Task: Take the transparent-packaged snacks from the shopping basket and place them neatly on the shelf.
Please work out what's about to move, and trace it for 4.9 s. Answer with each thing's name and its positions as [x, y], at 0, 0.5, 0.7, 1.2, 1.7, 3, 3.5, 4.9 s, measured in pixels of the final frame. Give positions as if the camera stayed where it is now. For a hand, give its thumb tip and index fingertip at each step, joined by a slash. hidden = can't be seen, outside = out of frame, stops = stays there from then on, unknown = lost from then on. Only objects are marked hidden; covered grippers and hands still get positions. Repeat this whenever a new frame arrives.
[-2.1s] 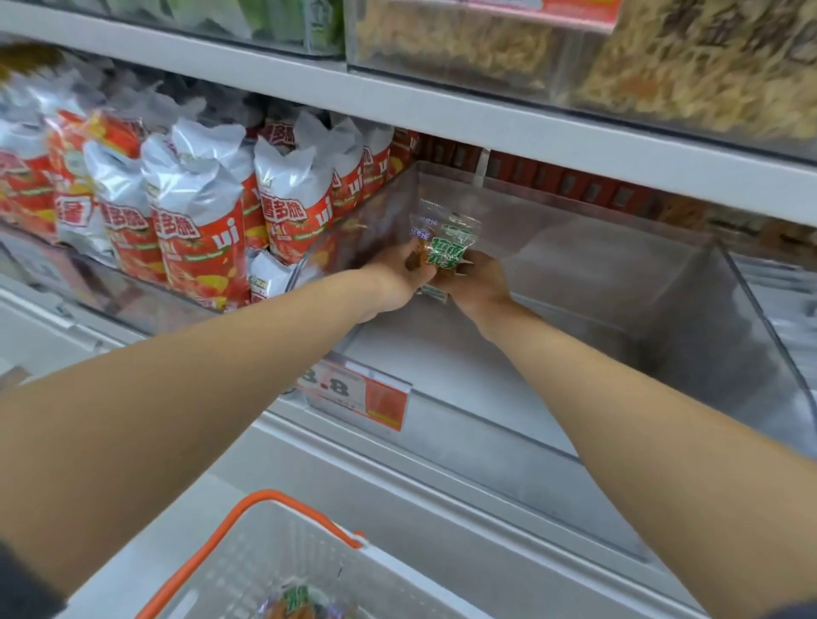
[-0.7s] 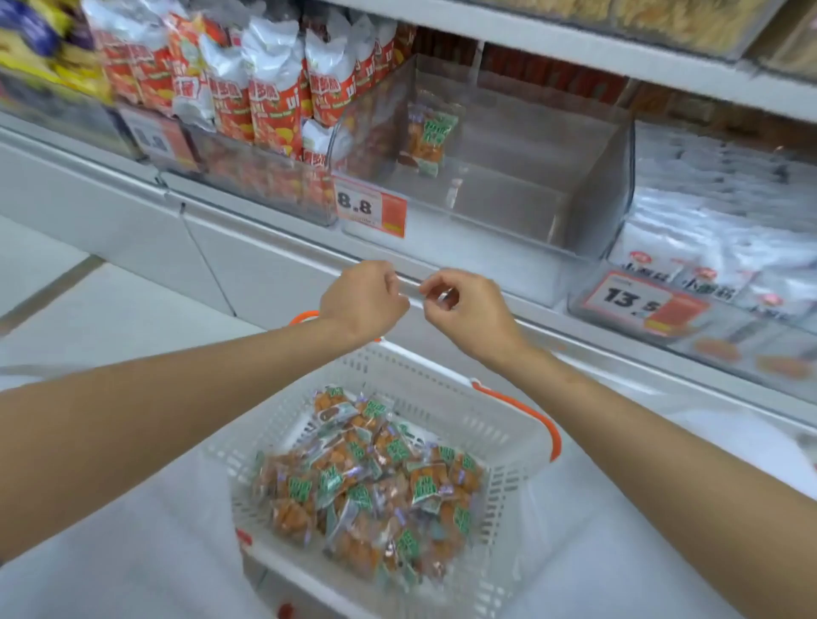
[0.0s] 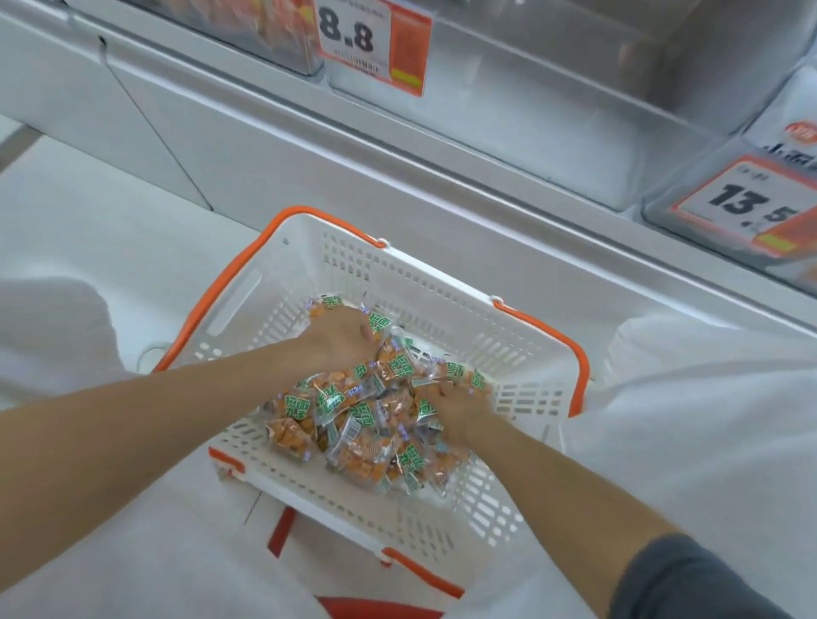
clear snack packet with green label: hidden [413, 352] [414, 286] [416, 221] [424, 177] outside outside outside
left hand: [366, 344]/[362, 361] [361, 352]/[375, 327] [428, 335]/[414, 279] [392, 159]/[417, 213] [395, 115]/[429, 154] outside outside [358, 327]/[355, 340]
right hand: [440, 435]/[422, 388] [417, 349]/[422, 333] [421, 269]/[417, 285] [427, 150]/[448, 204] [424, 144]/[431, 169] outside outside [462, 432]/[435, 402]

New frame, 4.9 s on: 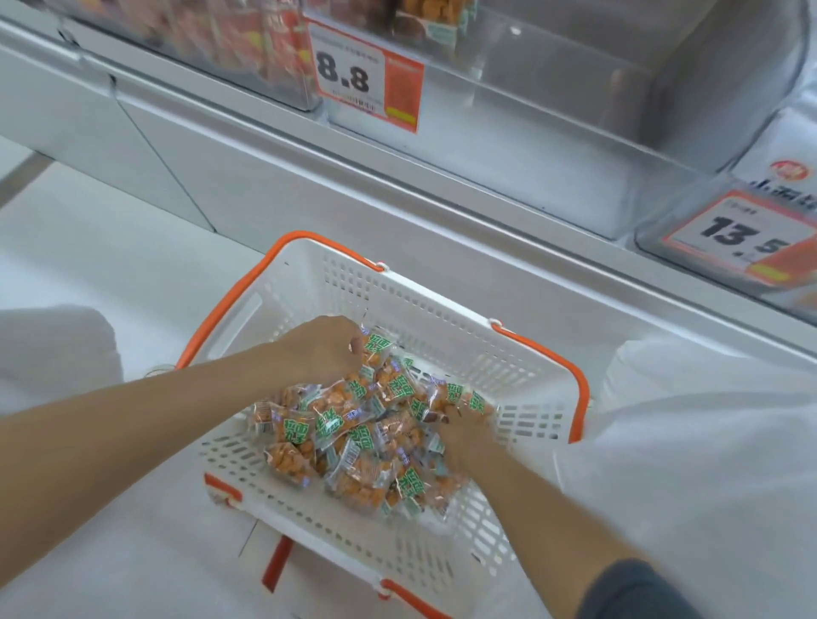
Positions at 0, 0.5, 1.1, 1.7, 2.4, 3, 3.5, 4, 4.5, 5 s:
clear snack packet with green label: hidden [425, 409] [409, 259] [421, 202] outside outside outside stops
left hand: [357, 353]/[354, 365] [365, 348]/[368, 356] [406, 254]/[403, 303] [392, 162]/[403, 198] outside [410, 11]/outside outside [374, 300]/[384, 291] [373, 374]/[379, 377] [399, 299]/[381, 325]
right hand: [463, 455]/[436, 423] [427, 403]/[423, 401] [453, 211]/[438, 263] [438, 184]/[428, 216] [446, 19]/[451, 8] [421, 48]/[428, 43] [492, 5]/outside [439, 305]/[431, 301] [462, 426]/[453, 405] [401, 352]/[443, 362]

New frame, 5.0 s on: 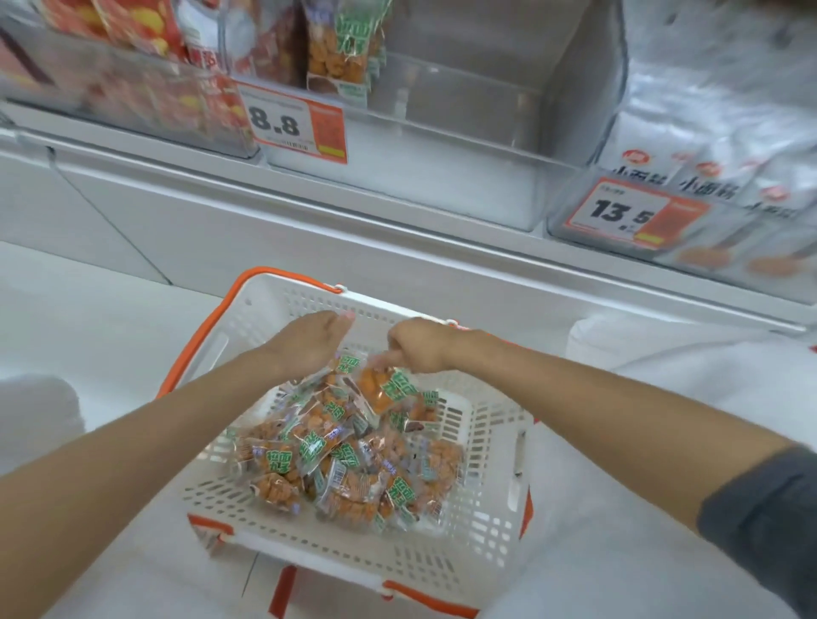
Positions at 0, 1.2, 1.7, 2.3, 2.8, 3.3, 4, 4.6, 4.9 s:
clear snack packet with green label: [386, 384] [349, 4] [343, 84] [338, 83] [336, 75] stops
clear snack packet with green label: hidden hidden hidden hidden hidden hidden hidden [399, 424] [378, 307]
left hand: [357, 312]/[344, 340] outside [301, 57]/[326, 40] [302, 52]/[316, 45] [338, 172]/[329, 168] [332, 339]/[333, 341] [334, 382]/[338, 385] [342, 380]/[347, 370] [392, 345]/[387, 317]
right hand: [367, 362]/[409, 365] outside [338, 90]/[369, 80] [336, 100]/[361, 100] [377, 149]/[365, 140] [400, 356]/[390, 353] [396, 471]/[397, 420] [396, 401]/[397, 404] [388, 276]/[387, 283]

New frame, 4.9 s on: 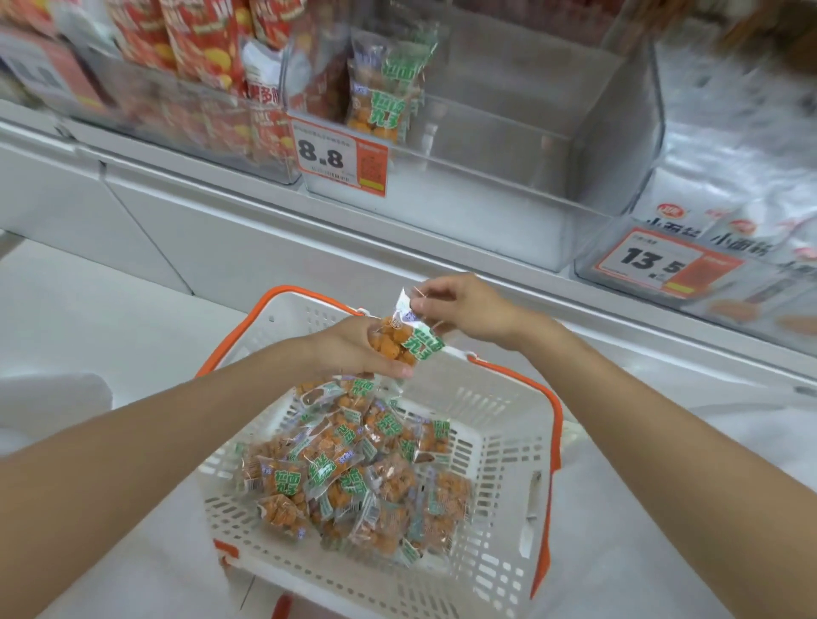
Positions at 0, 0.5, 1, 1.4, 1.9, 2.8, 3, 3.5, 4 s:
clear snack packet with green label: [403, 336] [406, 295] [410, 86] [392, 106] [384, 128] [378, 121] [378, 122] [364, 106] [364, 106]
left hand: [415, 374]/[410, 346] [409, 330]/[406, 314] [411, 150]/[398, 99] [374, 84]/[360, 22] [335, 102]/[364, 96] [367, 104]/[365, 75] [363, 99]/[363, 74] [377, 193]/[367, 189] [310, 371]/[314, 370]
right hand: [415, 306]/[412, 312] [418, 248]/[430, 290] [434, 93]/[442, 69] [402, 109]/[407, 93] [385, 159]/[399, 162] [394, 157]/[394, 148] [392, 157]/[394, 149] [406, 203]/[399, 198] [359, 431]/[376, 436]

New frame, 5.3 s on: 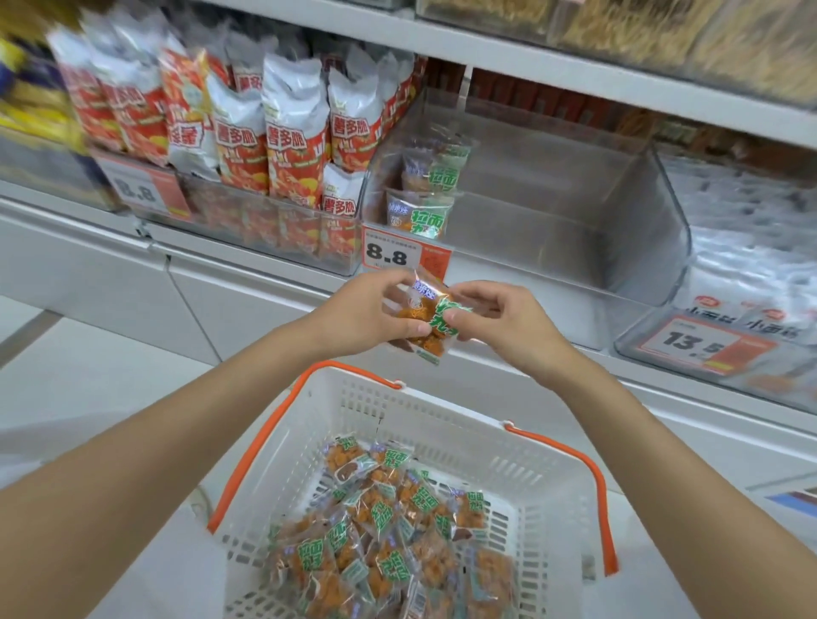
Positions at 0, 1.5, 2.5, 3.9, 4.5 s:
clear snack packet with green label: [431, 314] [418, 221] [413, 228] stops
clear snack packet with green label: hidden hidden [425, 610] [426, 599] [424, 355]
left hand: [430, 329]/[431, 296] [415, 213]/[413, 193] [376, 484]/[382, 468] [389, 470]/[385, 459] [421, 317]/[424, 339]
right hand: [443, 317]/[439, 299] [427, 220]/[454, 224] [443, 605]/[441, 596] [426, 614]/[428, 569] [467, 364]/[457, 332]

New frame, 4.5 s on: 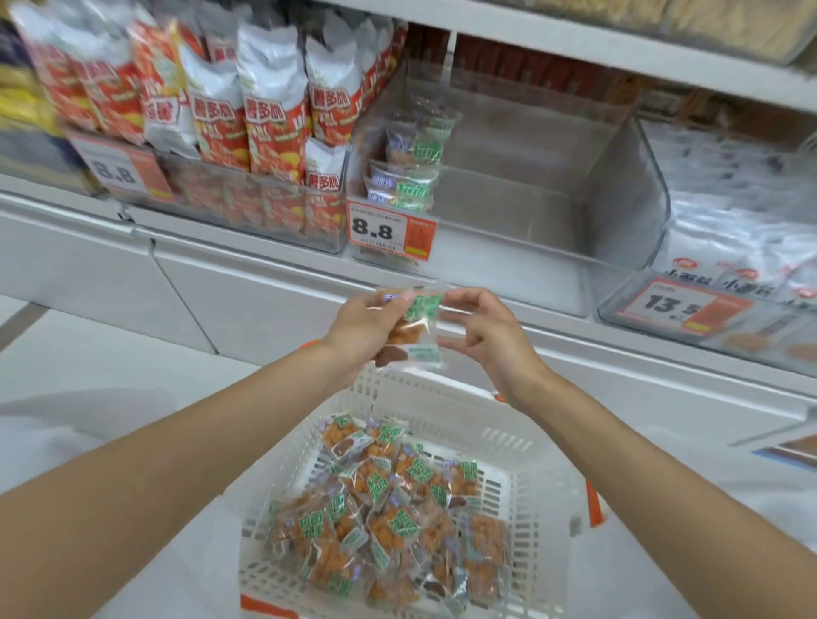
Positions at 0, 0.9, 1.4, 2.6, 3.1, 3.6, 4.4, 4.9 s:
clear snack packet with green label: [412, 325] [464, 231] [503, 142] [473, 153] stops
clear snack packet with green label: hidden hidden hidden hidden hidden hidden [415, 470] [420, 445]
left hand: [409, 290]/[412, 312] [445, 181]/[440, 211] [481, 100]/[481, 117] [430, 101]/[443, 111] [412, 121]/[434, 116] [477, 181]/[464, 182] [400, 431]/[402, 425] [390, 446]/[374, 416]
right hand: [454, 333]/[444, 303] [444, 249]/[457, 223] [484, 151]/[493, 140] [484, 178]/[480, 182] [454, 201]/[441, 202] [505, 201]/[493, 194] [411, 507]/[424, 518] [429, 442]/[430, 428]

